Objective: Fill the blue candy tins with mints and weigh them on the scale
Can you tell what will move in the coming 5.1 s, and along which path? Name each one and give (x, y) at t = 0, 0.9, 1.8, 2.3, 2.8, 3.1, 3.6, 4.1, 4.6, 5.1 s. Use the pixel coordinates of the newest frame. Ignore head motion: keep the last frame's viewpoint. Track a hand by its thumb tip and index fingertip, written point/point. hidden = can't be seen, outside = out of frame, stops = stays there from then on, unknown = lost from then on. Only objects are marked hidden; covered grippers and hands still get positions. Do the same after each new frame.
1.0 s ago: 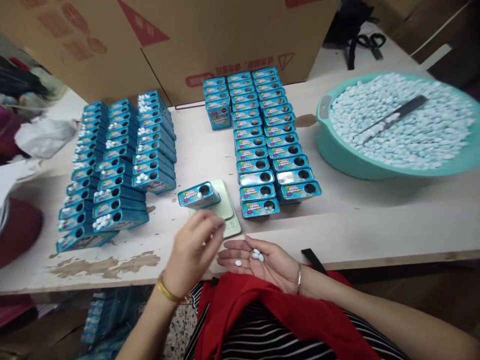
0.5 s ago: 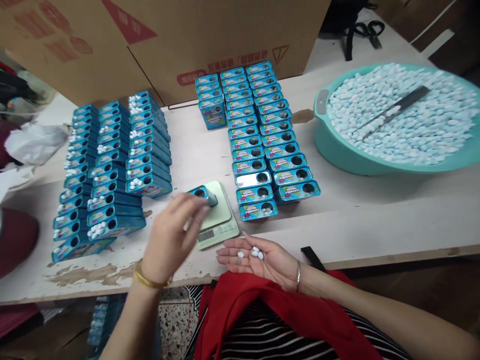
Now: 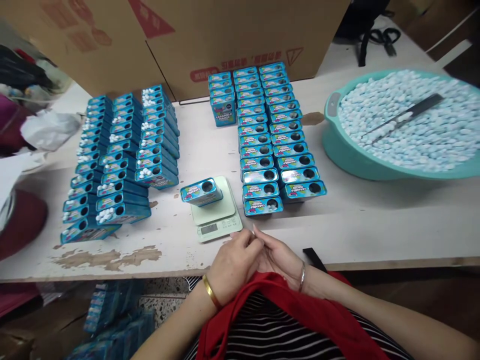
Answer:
blue candy tin: (201, 192) (201, 192) (201, 192) (201, 192) (201, 192) (201, 192) (201, 192) (201, 192) (201, 192) (200, 138)
handful of white mints: hidden hidden hidden hidden hidden (273, 149) (250, 165) (231, 179) (209, 187) (297, 163)
left hand: (258, 253)/(261, 249) (236, 233)/(241, 222) (191, 195)/(191, 186) (166, 230)/(166, 228) (177, 234)/(179, 233) (179, 232)/(180, 233) (178, 235)/(179, 234) (178, 235)/(180, 234) (179, 233)/(173, 226) (200, 145)/(199, 132)
right hand: (249, 226)/(228, 238) (251, 220)/(236, 228) (298, 213)/(277, 213) (390, 153)/(419, 136) unknown

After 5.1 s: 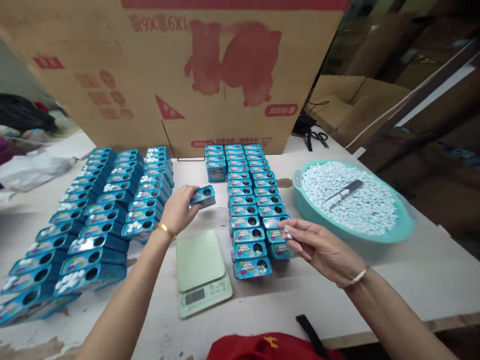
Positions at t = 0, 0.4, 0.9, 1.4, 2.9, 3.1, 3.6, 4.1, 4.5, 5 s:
blue candy tin: (201, 197) (216, 176) (222, 178) stops
blue candy tin: (140, 229) (140, 229) (144, 229) (205, 253) (199, 252) stops
handful of white mints: (287, 234) (305, 239) (275, 262) (279, 317) hidden hidden hidden hidden hidden hidden
left hand: (202, 205)/(202, 194) (213, 180)/(212, 169) (155, 240)/(153, 235) (209, 260)/(205, 259) (171, 287)/(172, 278) (166, 289)/(167, 280) (158, 296)/(158, 287) (159, 296)/(159, 288) (164, 301)/(164, 293) (168, 298)/(168, 291)
right hand: (285, 229)/(276, 227) (307, 234)/(298, 231) (278, 258)/(269, 257) (272, 327)/(260, 317) (205, 252)/(196, 249) (231, 231)/(224, 225) (344, 221)/(357, 216) unknown

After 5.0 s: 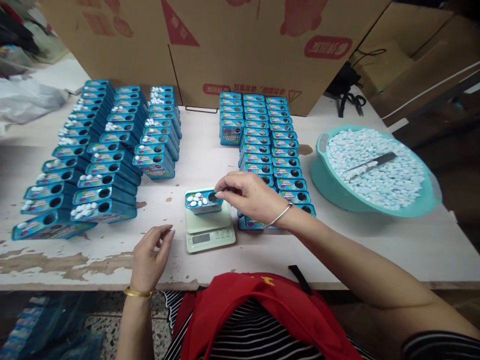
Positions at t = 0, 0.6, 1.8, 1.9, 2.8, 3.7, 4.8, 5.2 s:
blue candy tin: (203, 201) (203, 201) (203, 201) (203, 201) (203, 201) (203, 201) (203, 201) (207, 180)
left hand: (173, 235)/(172, 229) (171, 227)/(167, 213) (198, 209)/(198, 192) (189, 208)/(189, 192) (189, 209)/(188, 196) (210, 190)/(206, 193) (229, 229)/(235, 209) (210, 184)/(210, 170)
right hand: (218, 195)/(217, 198) (251, 259)/(250, 260) (257, 255)/(252, 257) (257, 255)/(252, 256) (255, 256)/(252, 256) (256, 255)/(253, 256) (257, 249)/(251, 257) (255, 255)/(247, 258)

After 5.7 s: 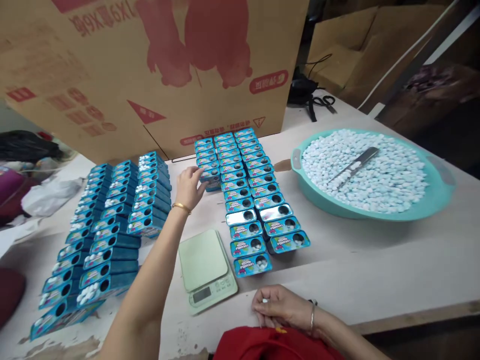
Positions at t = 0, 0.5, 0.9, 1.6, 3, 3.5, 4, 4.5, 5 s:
blue candy tin: (145, 227) (151, 229) (200, 257) (194, 256) stops
few white mints: (265, 301) (266, 306) (270, 315) (262, 317) hidden hidden hidden hidden hidden
handful of white mints: hidden hidden hidden hidden hidden hidden (368, 182) (200, 251) (209, 246)
left hand: (207, 183)/(205, 172) (157, 234)/(153, 233) (199, 261)/(194, 261) (168, 300)/(166, 295) (200, 273)/(192, 252) unknown
right hand: (254, 307)/(258, 312) (254, 314)/(260, 319) (257, 330)/(261, 327) (248, 333)/(256, 330) (355, 195)/(365, 181) (363, 171)/(360, 167) (344, 174)/(357, 173) (198, 257)/(195, 260) (194, 261)/(190, 262)

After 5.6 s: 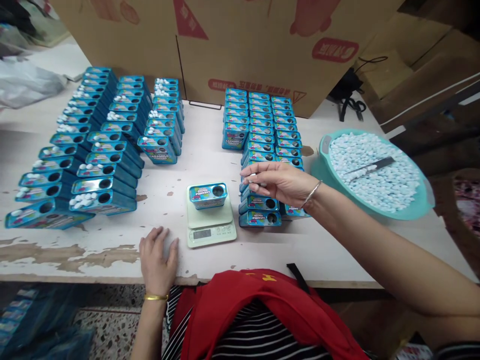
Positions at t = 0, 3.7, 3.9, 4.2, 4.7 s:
handful of white mints: (251, 178) hidden hidden (365, 315) (305, 265)

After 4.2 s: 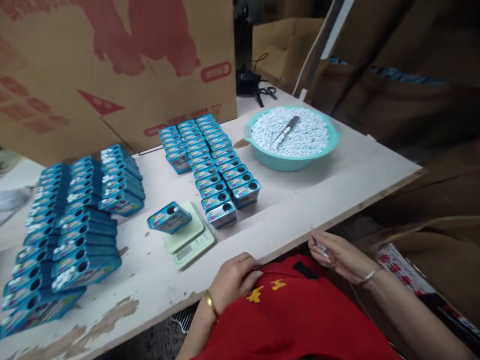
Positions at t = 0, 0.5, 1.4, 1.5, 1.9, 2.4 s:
handful of white mints: (323, 250) (271, 237) (266, 234) (265, 233) (266, 233) hidden
left hand: (261, 273)/(265, 271) (128, 236)/(135, 228) (194, 202)/(191, 202) (198, 208)/(193, 205) (200, 203)/(197, 204) (157, 202)/(149, 211)
right hand: (309, 232)/(311, 246) (260, 227)/(260, 233) (253, 226)/(258, 235) stops

